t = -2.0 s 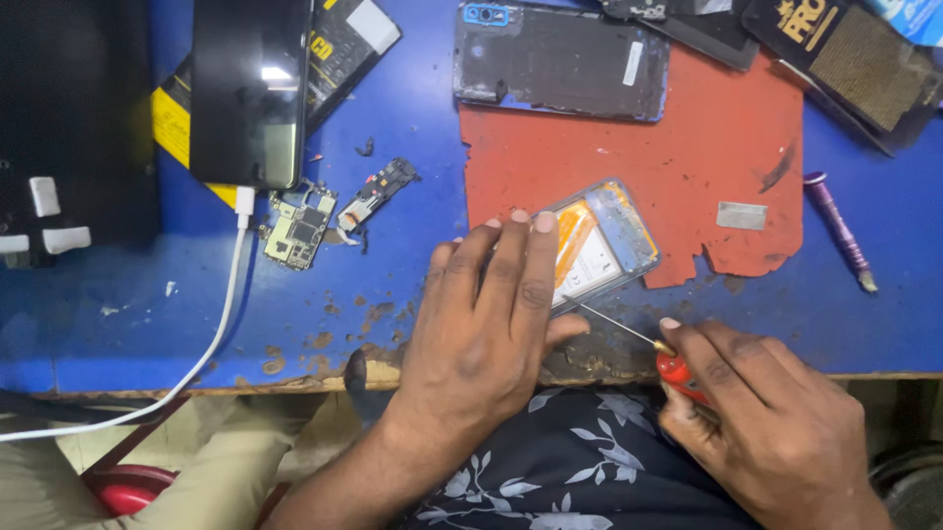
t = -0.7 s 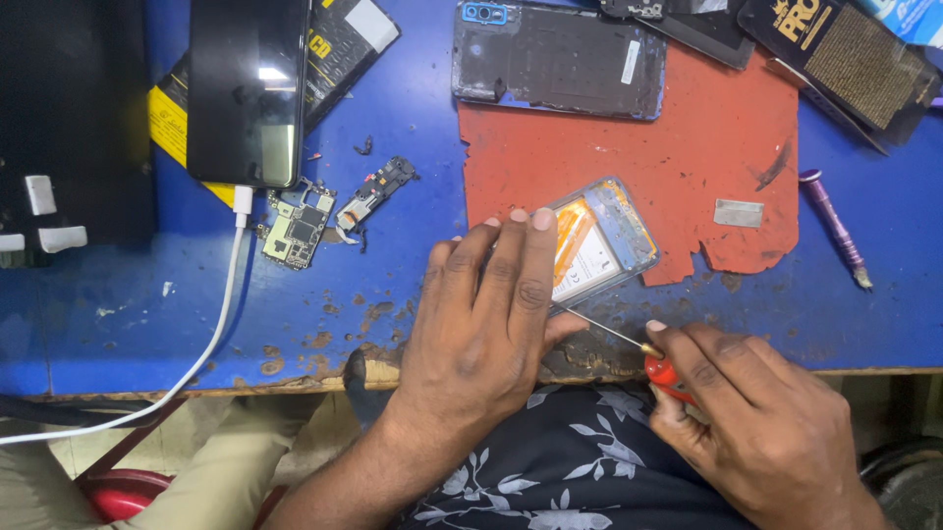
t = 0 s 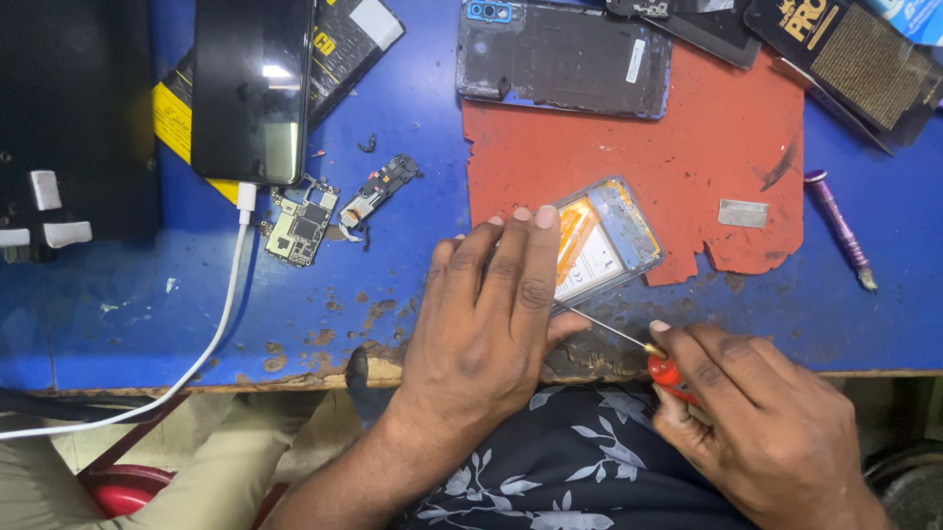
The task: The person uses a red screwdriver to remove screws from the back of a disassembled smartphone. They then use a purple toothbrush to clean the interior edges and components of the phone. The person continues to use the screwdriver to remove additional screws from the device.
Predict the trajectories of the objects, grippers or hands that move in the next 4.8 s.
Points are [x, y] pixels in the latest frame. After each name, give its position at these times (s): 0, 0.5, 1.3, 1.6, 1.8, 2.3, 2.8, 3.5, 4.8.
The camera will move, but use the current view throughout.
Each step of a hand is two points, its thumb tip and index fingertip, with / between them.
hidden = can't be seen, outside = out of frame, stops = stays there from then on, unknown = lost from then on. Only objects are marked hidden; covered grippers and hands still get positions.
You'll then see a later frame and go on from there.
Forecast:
red electric screwdriver: [675, 381] [670, 381] [698, 373] [719, 365] [686, 366] [685, 365] [684, 369] [688, 370] [679, 376]
left hand: [591, 323]/[542, 213] [590, 324]/[542, 213] [561, 319]/[545, 213] [515, 340]/[504, 243] [542, 345]/[502, 245] [544, 337]/[500, 246] [547, 338]/[495, 243] stops
right hand: [658, 398]/[669, 330] [655, 402]/[666, 331] [673, 388]/[688, 321] [690, 379]/[709, 312] [673, 387]/[683, 318] [666, 385]/[682, 313] [671, 388]/[680, 318] [677, 387]/[685, 318] [664, 389]/[671, 322]

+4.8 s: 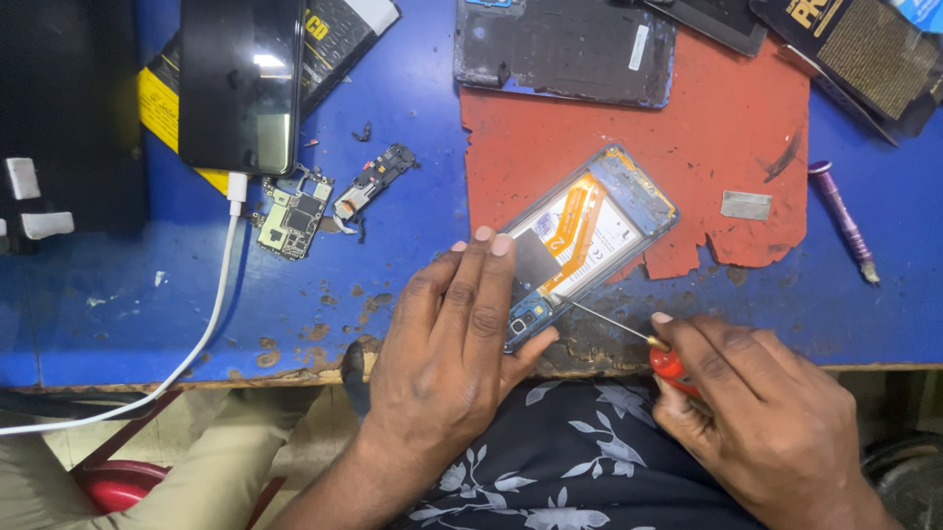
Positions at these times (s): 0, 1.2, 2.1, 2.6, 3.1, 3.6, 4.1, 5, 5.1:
red electric screwdriver: [675, 372] [750, 369] [654, 341] [653, 344] [655, 346] [658, 347] [645, 346] stops
opened smartphone with orange flex cable: [569, 247] [545, 242] [553, 231] stops
left hand: [549, 334]/[494, 238] [407, 450]/[377, 439] [510, 332]/[475, 227] [515, 347]/[569, 287] [516, 342]/[573, 295] stops
right hand: [660, 385]/[668, 318] [731, 406]/[713, 344] [648, 367]/[652, 295] [648, 368]/[649, 298] [647, 372]/[646, 299] [646, 371]/[649, 299] [640, 363]/[640, 299] [642, 373]/[644, 301] [641, 374]/[642, 302]

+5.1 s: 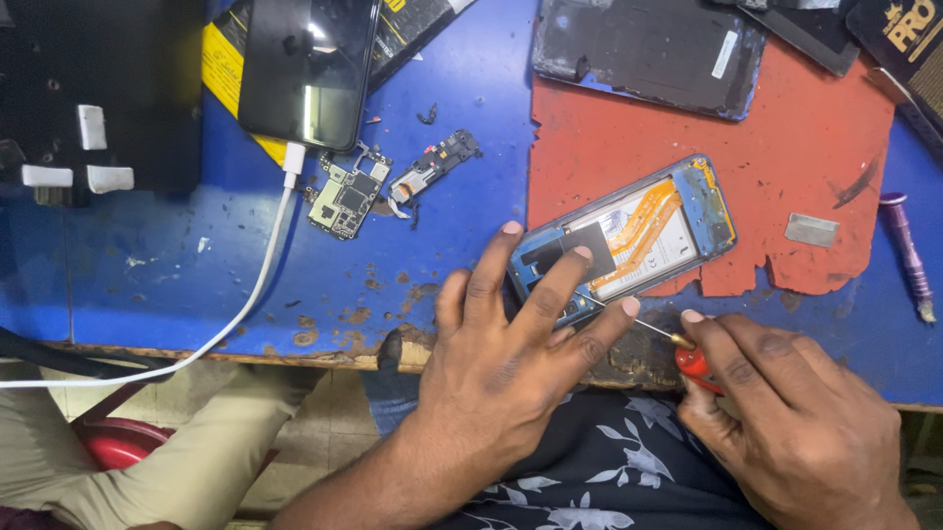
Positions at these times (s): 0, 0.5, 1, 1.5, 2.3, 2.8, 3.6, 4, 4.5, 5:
red electric screwdriver: [697, 368] [690, 368] [682, 368] [685, 373] [680, 380] [678, 379] [678, 380] [704, 361] [759, 329] [746, 320]
left hand: [570, 352]/[630, 311] [570, 352]/[631, 313] [570, 352]/[622, 313] [555, 344]/[574, 256] [559, 338]/[528, 237] [559, 341]/[526, 238] [556, 336]/[522, 236] [556, 338]/[523, 237] [538, 299]/[586, 200] [549, 295]/[576, 169]
right hand: [684, 394]/[696, 321] [681, 391]/[693, 317] [672, 386]/[681, 315] [671, 400]/[683, 323] [672, 404]/[676, 330] [670, 405]/[670, 330] [675, 411]/[671, 334] [709, 367]/[700, 309] [756, 350]/[748, 274] [758, 343]/[733, 269]

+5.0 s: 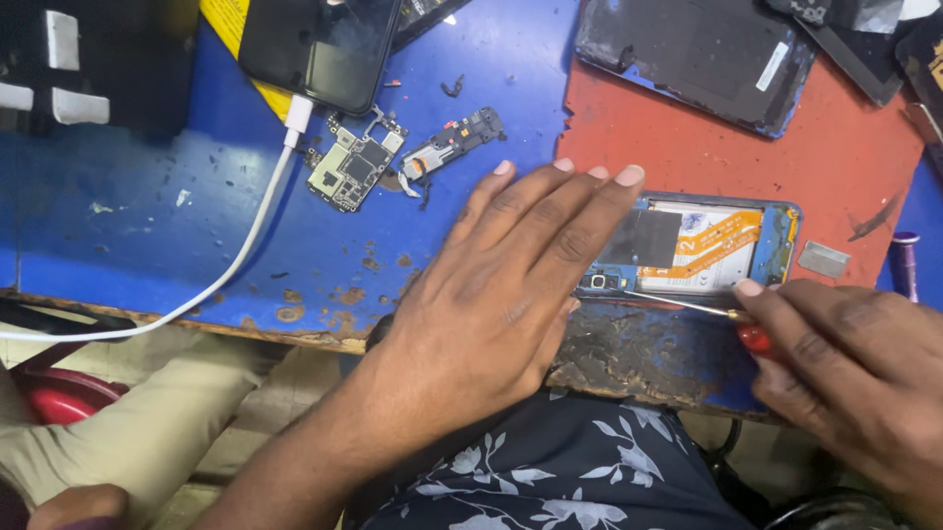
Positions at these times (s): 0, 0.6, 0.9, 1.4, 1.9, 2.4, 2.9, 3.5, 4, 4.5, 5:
red electric screwdriver: [757, 340] [772, 347] [769, 352] [746, 343] [762, 348] [730, 342] [711, 350] [724, 354] [742, 348] [735, 350] [730, 349]
right hand: [764, 364]/[752, 286] [782, 364]/[765, 299] [777, 374]/[753, 308] [761, 362]/[738, 287] [773, 359]/[753, 291] [732, 361]/[716, 280] [709, 372]/[703, 295] [729, 378]/[719, 298] [748, 365]/[735, 294] [730, 362]/[723, 298] [733, 371]/[721, 299]

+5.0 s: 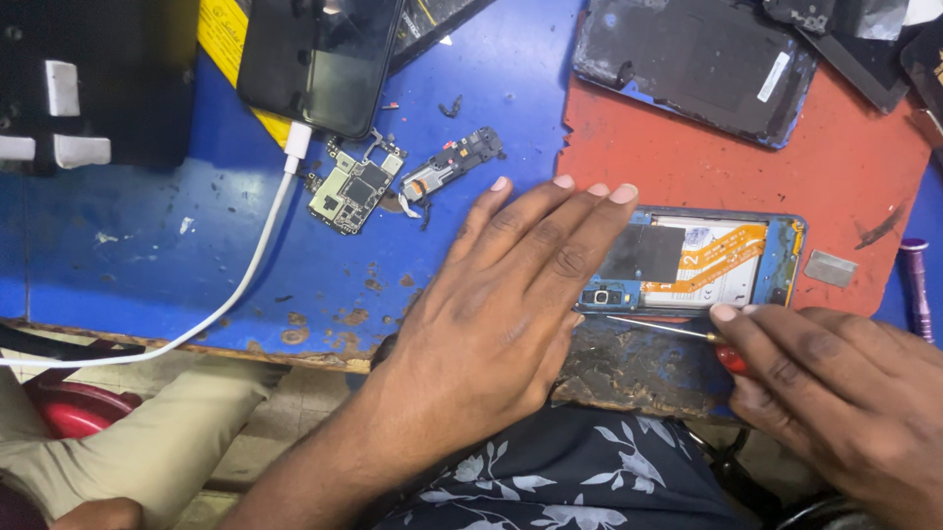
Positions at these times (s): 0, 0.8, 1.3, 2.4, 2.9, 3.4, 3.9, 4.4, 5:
red electric screwdriver: [734, 361] [735, 360] [731, 362] [717, 361] [714, 362] [711, 363] [748, 436] outside outside
opened smartphone with orange flex cable: [682, 262] [681, 262] [682, 265] [683, 263] [680, 264] [681, 263] [716, 273] stops
left hand: [566, 321]/[618, 190] [622, 335]/[628, 194] [626, 334]/[624, 193] [622, 333]/[611, 182] [622, 336]/[608, 184] [618, 337]/[609, 185] [605, 425]/[611, 401] [423, 320]/[415, 321] [535, 286]/[548, 249]
right hand: [737, 383]/[724, 311] [736, 383]/[725, 306] [734, 377]/[722, 308] [715, 387]/[708, 308] [721, 386]/[710, 310] [715, 385]/[704, 308] [747, 444]/[751, 380] outside outside

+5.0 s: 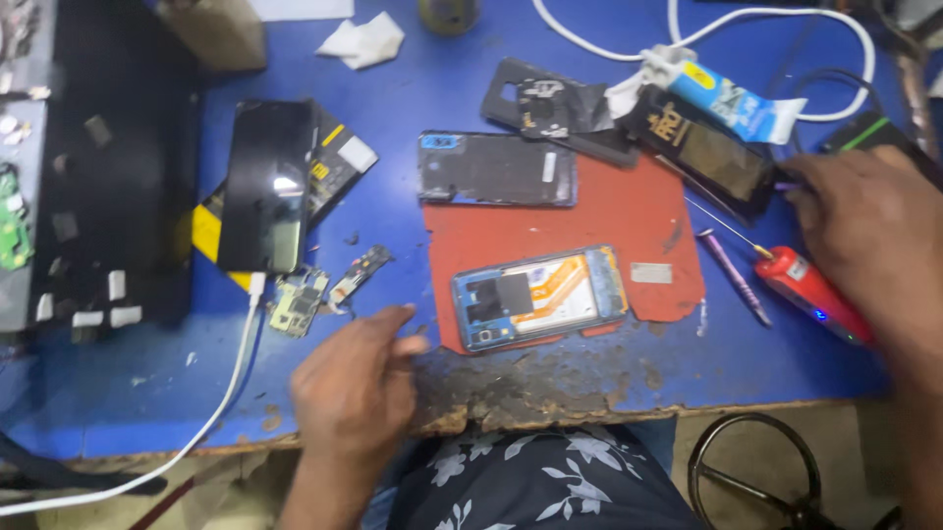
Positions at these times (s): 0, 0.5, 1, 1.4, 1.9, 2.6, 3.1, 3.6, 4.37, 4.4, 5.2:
opened smartphone with orange flex cable: [539, 299] [517, 298] [527, 288] [529, 291] [527, 305] [523, 305] [521, 305] [517, 303] [515, 302] [514, 304] [522, 299]
purple toothbrush: [788, 187] [813, 143] [469, 332] [464, 295] [564, 281] [626, 218] [588, 246] [604, 289] [625, 305] [619, 298] [593, 229]
black screen panel with gold PRO label: [701, 150] [705, 103] [690, 126] stops
left hand: [409, 337]/[404, 309] [476, 365]/[431, 281] [480, 377]/[406, 279] [481, 375]/[411, 277] [483, 375]/[419, 282] [486, 373]/[426, 284] [491, 371]/[424, 279] [486, 370]/[421, 273] [488, 370]/[427, 274] stops
right hand: [798, 189]/[794, 165] [839, 167]/[825, 165] [531, 364]/[522, 343] [527, 322]/[515, 308] [599, 308]/[605, 306] [643, 248]/[646, 233] [630, 305]/[631, 282] [637, 340]/[632, 307] [660, 334]/[659, 314] [649, 349]/[644, 318] [620, 283]/[620, 271]

